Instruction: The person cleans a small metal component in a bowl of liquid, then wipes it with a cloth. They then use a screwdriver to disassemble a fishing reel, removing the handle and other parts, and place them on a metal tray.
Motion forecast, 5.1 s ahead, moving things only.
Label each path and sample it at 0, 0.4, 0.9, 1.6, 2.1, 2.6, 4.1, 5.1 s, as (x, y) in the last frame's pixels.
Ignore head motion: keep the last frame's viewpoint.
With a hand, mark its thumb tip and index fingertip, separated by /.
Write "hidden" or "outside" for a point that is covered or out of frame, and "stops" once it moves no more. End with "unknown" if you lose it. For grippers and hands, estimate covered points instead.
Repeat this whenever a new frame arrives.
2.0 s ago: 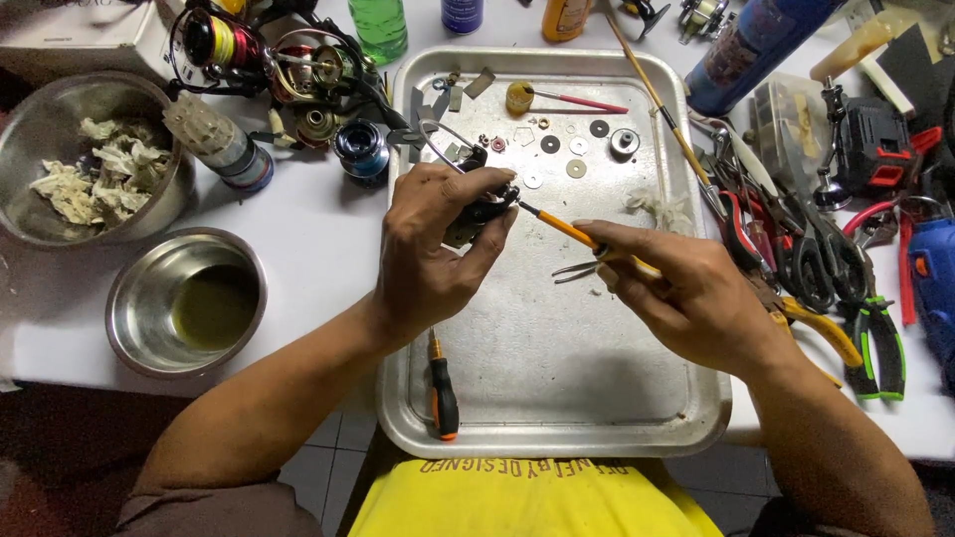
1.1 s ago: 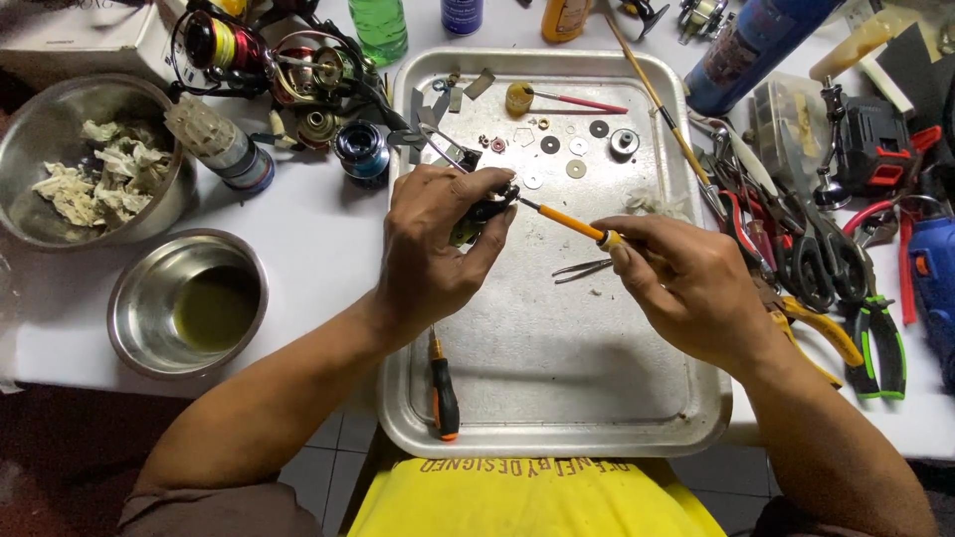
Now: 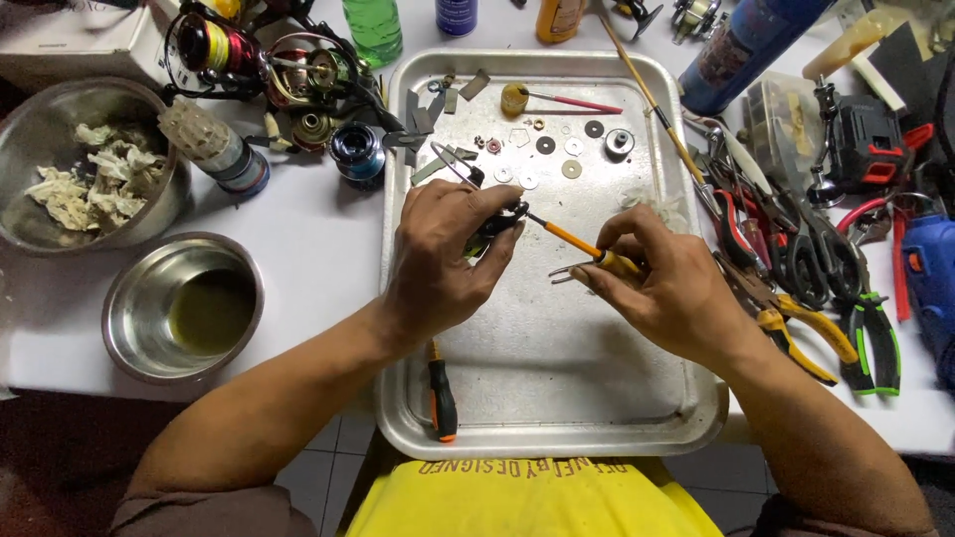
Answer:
yellow-handled screwdriver: (606, 258) (605, 256) (603, 259) (599, 260) (589, 258) (585, 262) (615, 266) hidden
black fishing reel rotor: (488, 228) (486, 227) (488, 230) (486, 226) (495, 237) (505, 248) (528, 274) (363, 158)
curved silver bail wire with line roller: (448, 158) (445, 158) (448, 161) (444, 157) (453, 168) (462, 174) (492, 204) hidden
left hand: (513, 228)/(523, 196) (512, 227)/(519, 193) (514, 229)/(522, 195) (509, 228)/(518, 196) (516, 240)/(529, 210) (524, 249)/(537, 221) (552, 272)/(565, 259) (407, 146)/(380, 105)
right hand: (584, 271)/(597, 245) (593, 271)/(604, 246) (587, 275)/(599, 246) (590, 272)/(586, 254) (590, 261)/(580, 262) (588, 274)/(589, 262) (574, 272)/(563, 266) (441, 215)/(447, 208)

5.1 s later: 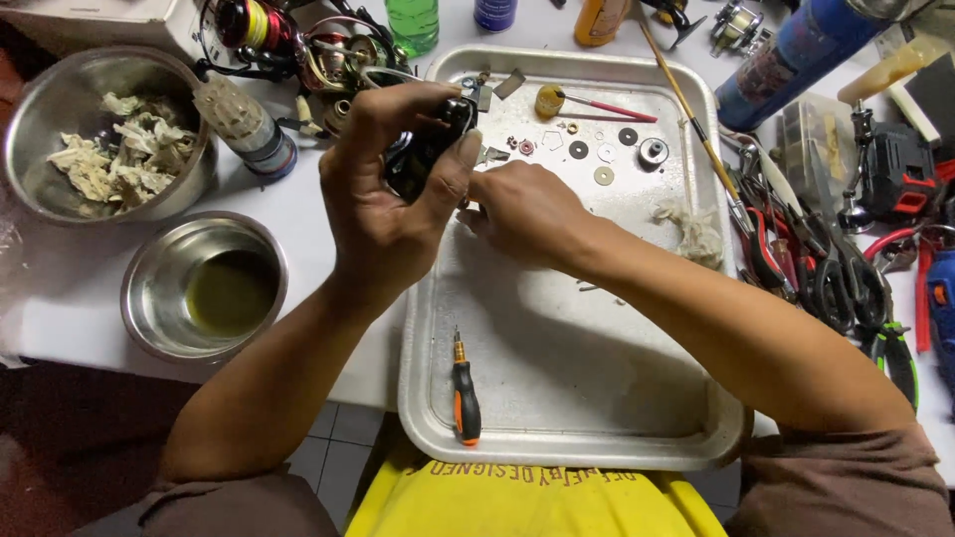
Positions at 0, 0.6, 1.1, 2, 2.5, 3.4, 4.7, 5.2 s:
yellow-handled screwdriver: hidden (538, 295) (585, 364) stops
black fishing reel rotor: (422, 152) (482, 203) (569, 257) (592, 270) (587, 264) (588, 284) (571, 293) (574, 293)
curved silver bail wire with line roller: hidden hidden (510, 171) (521, 190) (511, 186) (482, 204) (499, 249) (500, 254)
left hand: (468, 144)/(447, 98) (537, 200)/(525, 157) (573, 261)/(578, 226) (571, 258)/(589, 234) (569, 244)/(584, 226) (532, 186)/(538, 179) (513, 169)/(518, 178) (508, 165)/(515, 175)
right hand: (472, 213)/(477, 206) (547, 303)/(545, 298) (592, 275)/(588, 273) (599, 257)/(587, 251) (596, 260)/(585, 255) (572, 303)/(572, 295) (568, 316)/(567, 305) (577, 331)/(575, 317)

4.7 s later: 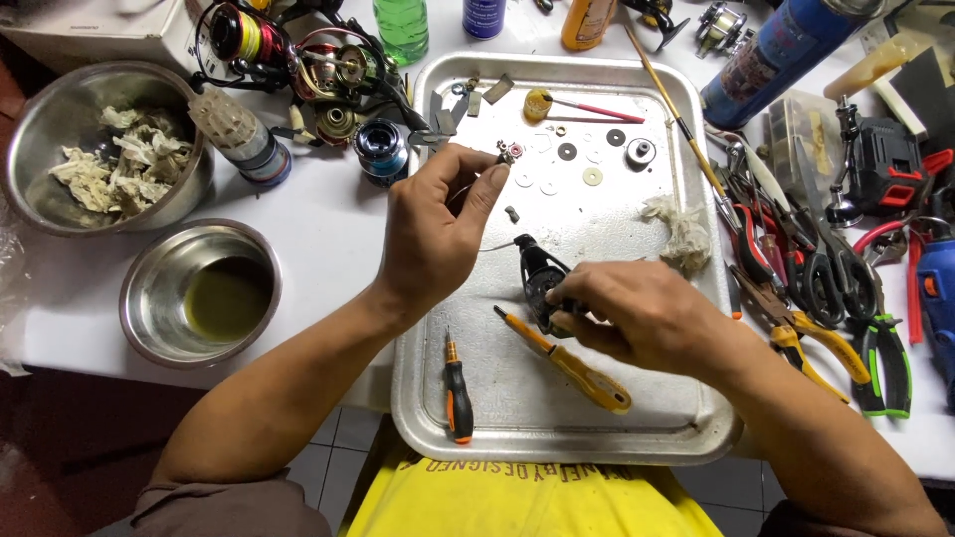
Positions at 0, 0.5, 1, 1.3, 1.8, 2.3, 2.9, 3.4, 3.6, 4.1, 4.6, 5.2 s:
black fishing reel rotor: (546, 285) (551, 286) (551, 289) (551, 289) (563, 276) (555, 242) (573, 245) stops
curved silver bail wire with line roller: (485, 248) (485, 252) (482, 255) (477, 255) (466, 248) (473, 234) (508, 235) (508, 191) (506, 193) (570, 288) (573, 292) (537, 351)
left hand: (496, 169)/(501, 177) (490, 165)/(498, 175) (492, 163)/(500, 173) (487, 158)/(494, 171) (479, 150)/(487, 161) (496, 158)/(504, 158) (545, 243)/(563, 227) (568, 272)/(578, 264) (570, 271)/(578, 262) (570, 289)/(589, 279) (561, 297)/(584, 282) (575, 301)/(603, 299)
right hand: (555, 312)/(553, 301) (564, 327)/(562, 312) (552, 340)/(549, 320) (563, 325)/(555, 307) (559, 328)/(561, 311) (561, 273)/(569, 264) (557, 293)/(577, 266) (587, 270)/(583, 254) (591, 270)/(590, 256) (586, 296)/(598, 268) (588, 309)/(594, 273) (613, 303)/(613, 295)

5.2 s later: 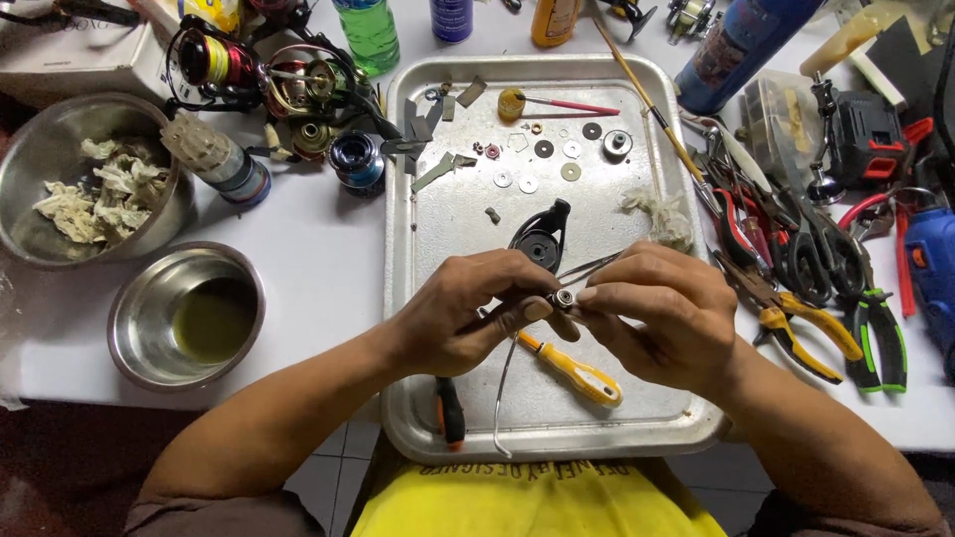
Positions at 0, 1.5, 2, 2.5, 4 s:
curved silver bail wire with line roller: (509, 355) (502, 356) (531, 298) (510, 299) (517, 319)
left hand: (544, 303)/(572, 299) (540, 306)/(574, 298) (551, 311)/(563, 298) (551, 307)/(558, 297) (547, 297)/(554, 289)
right hand: (581, 302)/(578, 294) (571, 313)/(578, 289) (566, 308)/(560, 279) (578, 295)/(575, 277) (584, 295)/(590, 271)

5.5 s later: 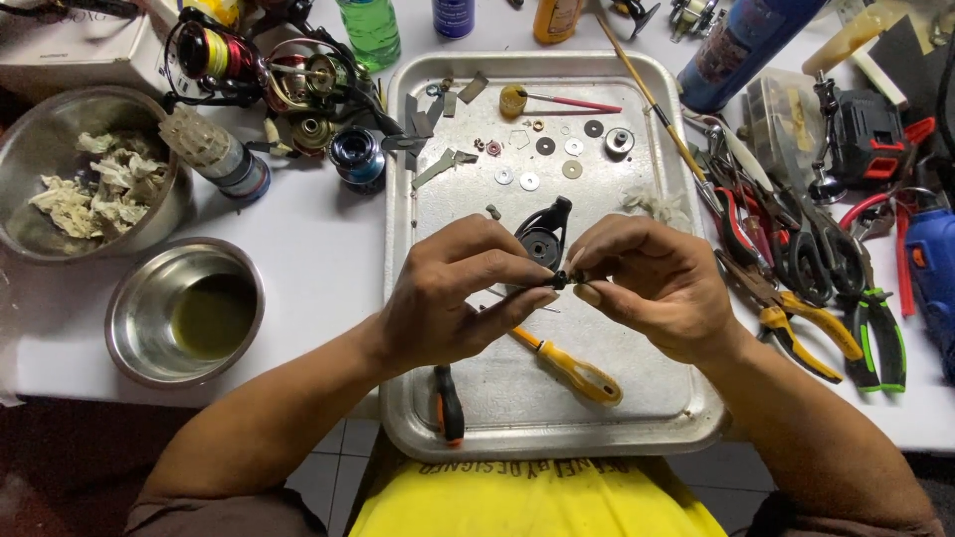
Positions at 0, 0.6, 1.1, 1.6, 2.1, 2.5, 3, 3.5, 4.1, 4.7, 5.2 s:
curved silver bail wire with line roller: (510, 297) (506, 293) (516, 295) (513, 306) (509, 302) (517, 297) (518, 296) (522, 313) (491, 326) (498, 328) (513, 333)
left hand: (546, 291)/(554, 280) (549, 283)/(554, 277) (549, 292)/(559, 282) (547, 285)/(564, 283) (545, 283)/(560, 277) (539, 278)/(558, 272) (545, 281)/(564, 275) (535, 275)/(555, 267) (532, 278)/(552, 268) (531, 281)/(555, 270) (536, 293)/(554, 280)
right hand: (579, 288)/(585, 264) (565, 285)/(565, 263) (567, 287)/(570, 272) (572, 281)/(570, 267) (583, 274)/(576, 265) (578, 279)/(570, 264) (586, 272)/(580, 272) (591, 286)/(595, 267) (595, 266)/(592, 262) (585, 272)/(578, 261) (585, 267)/(577, 264)

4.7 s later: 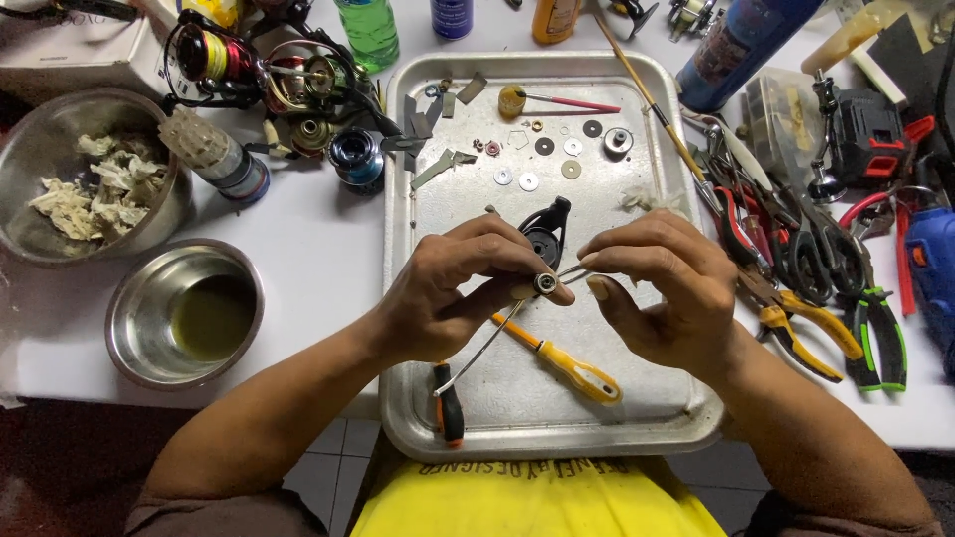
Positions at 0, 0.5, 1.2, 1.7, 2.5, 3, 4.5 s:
black fishing reel rotor: (543, 239) (543, 239) (543, 239) (528, 243) (536, 284) (524, 301) (567, 312)
curved silver bail wire with line roller: (498, 328) (513, 333) (481, 266) (478, 268) (460, 309) (476, 324) (456, 301)
left hand: (531, 281)/(555, 270) (536, 293)/(554, 280) (472, 215)/(483, 198) (476, 210)/(487, 195) (498, 222)/(511, 225) (506, 242)/(515, 238) (515, 257)/(531, 257)
right hand: (585, 272)/(578, 261) (585, 267)/(577, 264) (571, 267)/(576, 210) (548, 267)/(550, 250) (625, 229)/(592, 220) (597, 242)/(560, 233) (609, 254)/(583, 240)

